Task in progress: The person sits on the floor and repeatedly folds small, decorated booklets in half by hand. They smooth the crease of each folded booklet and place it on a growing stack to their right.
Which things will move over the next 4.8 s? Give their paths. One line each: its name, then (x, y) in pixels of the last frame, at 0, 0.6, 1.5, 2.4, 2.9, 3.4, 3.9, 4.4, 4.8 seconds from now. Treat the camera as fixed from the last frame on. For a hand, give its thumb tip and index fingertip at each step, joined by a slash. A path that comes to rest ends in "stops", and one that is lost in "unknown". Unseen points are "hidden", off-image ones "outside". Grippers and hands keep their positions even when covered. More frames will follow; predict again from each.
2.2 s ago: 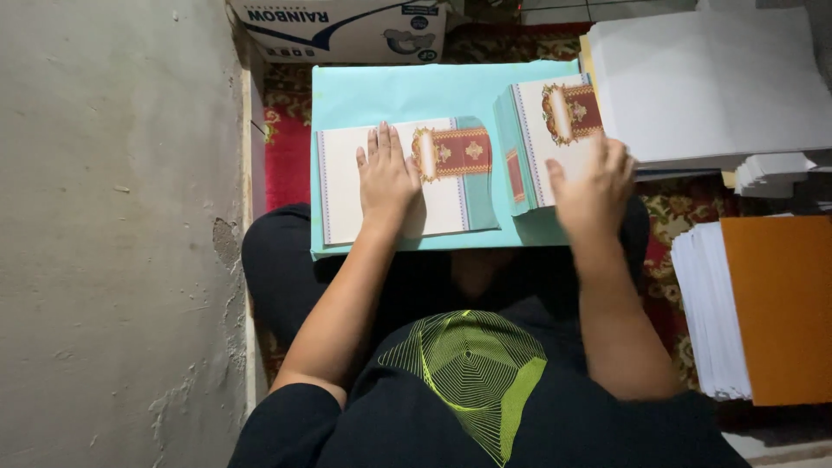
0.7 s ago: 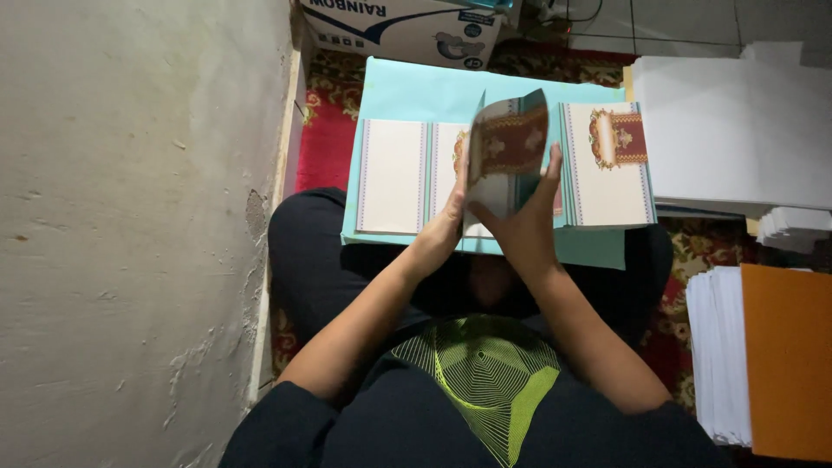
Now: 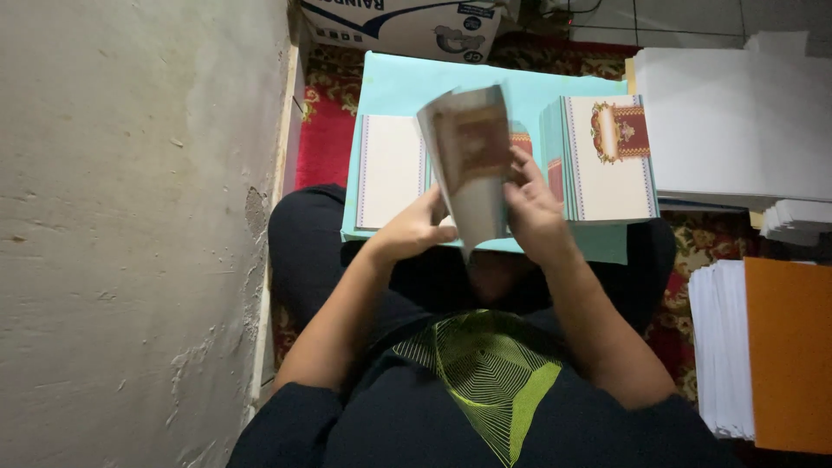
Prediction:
cream and teal card with ornate maroon flap: (471, 166) (486, 157) (454, 173) (453, 173) (448, 179) stops
left hand: (461, 240)/(469, 169) (468, 196)/(449, 150) (390, 175)/(373, 165) (383, 175)/(370, 164) (437, 177)/(433, 148) (449, 182)/(439, 149) (454, 168)/(434, 130) (455, 156)/(431, 120) (454, 193)/(443, 156)
right hand: (506, 192)/(507, 152) (498, 184)/(511, 164) (494, 216)/(513, 200) (476, 196)/(486, 165) (472, 198)/(483, 162) (470, 157)/(489, 126) (472, 189)/(491, 152) (472, 203)/(489, 164) (470, 203)/(487, 162)

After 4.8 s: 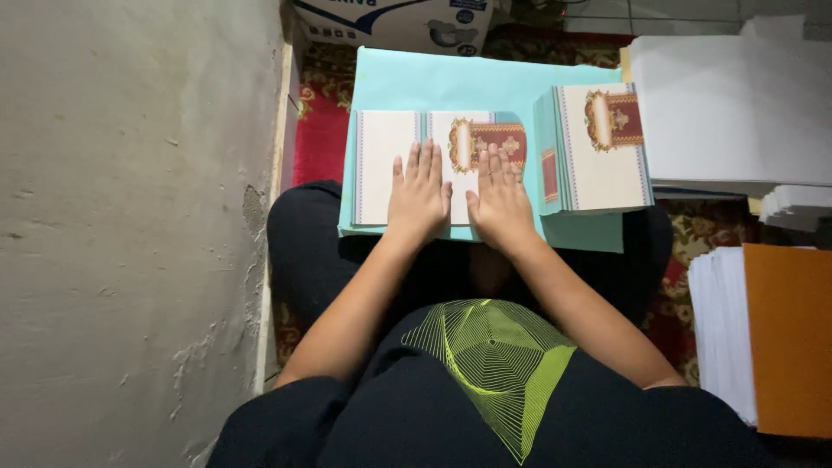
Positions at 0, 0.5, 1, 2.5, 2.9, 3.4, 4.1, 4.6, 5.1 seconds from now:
cream and teal card with ornate maroon flap: (605, 147) (605, 147) (605, 147) (533, 147) (457, 136) (492, 154) (447, 163) stops
left hand: (450, 184)/(438, 148) (449, 180)/(437, 146) (448, 153)/(432, 116) (484, 156)/(501, 123) (455, 176)/(484, 147) (446, 170)/(451, 137) (390, 167)/(368, 155) (384, 173)/(367, 156) (385, 176)/(368, 167)
right hand: (467, 194)/(483, 153) (459, 157)/(480, 123) (462, 179)/(482, 141) (580, 178)/(587, 165) (510, 175)/(507, 138) (485, 197)/(507, 137) (520, 208)/(516, 180) (510, 207)/(514, 179) (458, 178)/(478, 141)

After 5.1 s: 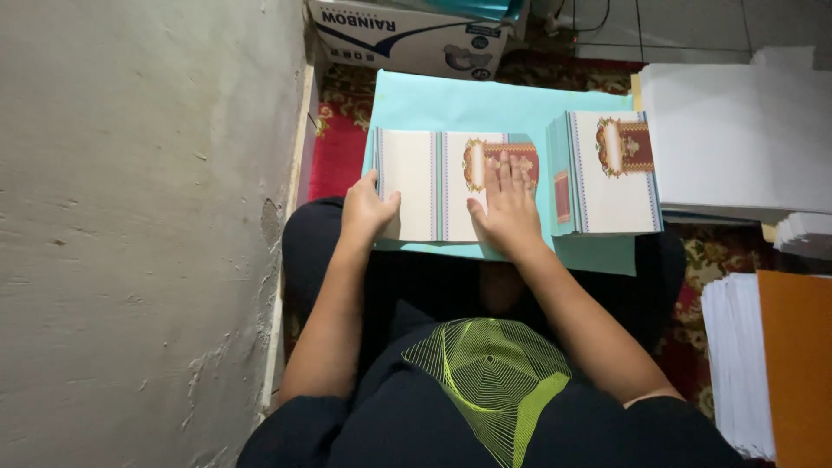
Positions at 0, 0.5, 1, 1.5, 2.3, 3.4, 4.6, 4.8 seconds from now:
left hand: (399, 194)/(383, 185) (454, 177)/(445, 150) (450, 167)/(438, 136) (450, 167)/(439, 138) (465, 206)/(462, 175) (464, 192)/(454, 160) (471, 214)/(467, 178) (472, 214)/(468, 178)
right hand: (470, 198)/(490, 163) (469, 196)/(489, 160) (468, 165)/(496, 134) (476, 166)/(500, 135) (479, 201)/(499, 167) (477, 191)/(499, 156) (581, 195)/(584, 192) (616, 201)/(672, 179)

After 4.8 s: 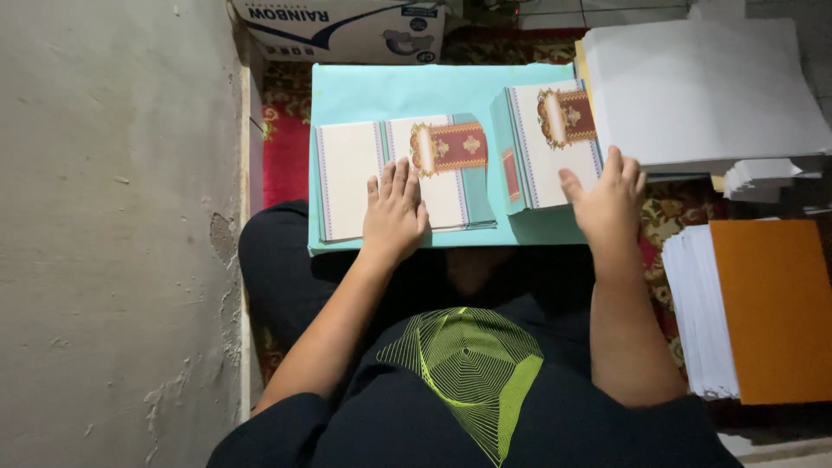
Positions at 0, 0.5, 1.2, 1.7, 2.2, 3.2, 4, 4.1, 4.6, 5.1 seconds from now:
cream and teal card with ornate maroon flap: (558, 144) (550, 142) (431, 186) (432, 169) (431, 156) (404, 177) (403, 175) (403, 191) stops
left hand: (424, 207)/(415, 170) (422, 207)/(417, 178) (385, 197)/(421, 155) (386, 178)/(362, 148) (402, 183)/(409, 151) (354, 184)/(339, 173) (413, 181)/(401, 149) (417, 182)/(403, 149) (416, 185)/(402, 152) (417, 190)/(402, 156)
right hand: (560, 176)/(612, 148) (583, 163)/(597, 156) (444, 214)/(452, 161) (471, 193)/(475, 146) (444, 205)/(440, 179) (453, 221)/(466, 198) (443, 210)/(448, 181) (443, 188)/(450, 159) (444, 191)/(456, 157) (475, 226)/(473, 215)

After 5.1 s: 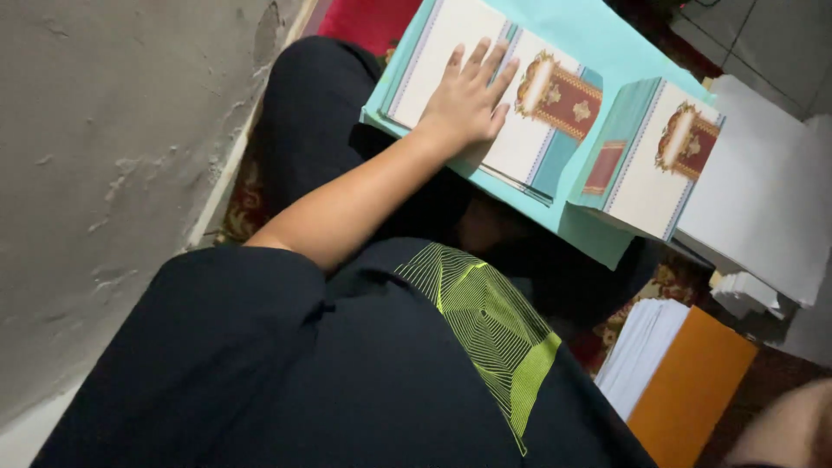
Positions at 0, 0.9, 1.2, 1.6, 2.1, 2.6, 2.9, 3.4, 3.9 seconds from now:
left hand: (510, 105)/(518, 57) (508, 91)/(517, 43) (498, 113)/(510, 66) (508, 97)/(515, 49) (516, 80)/(521, 31) (516, 86)/(522, 40) (494, 150)/(510, 108) (511, 85)/(516, 36) (512, 81)/(524, 36)
right hand: (536, 179)/(538, 167) (744, 306)/(746, 302) (575, 158)/(568, 146) (515, 123)/(558, 90) (520, 102)/(568, 75) (519, 115)/(564, 89) (521, 113)/(568, 85) (528, 132)/(563, 101) (632, 204)/(710, 202)

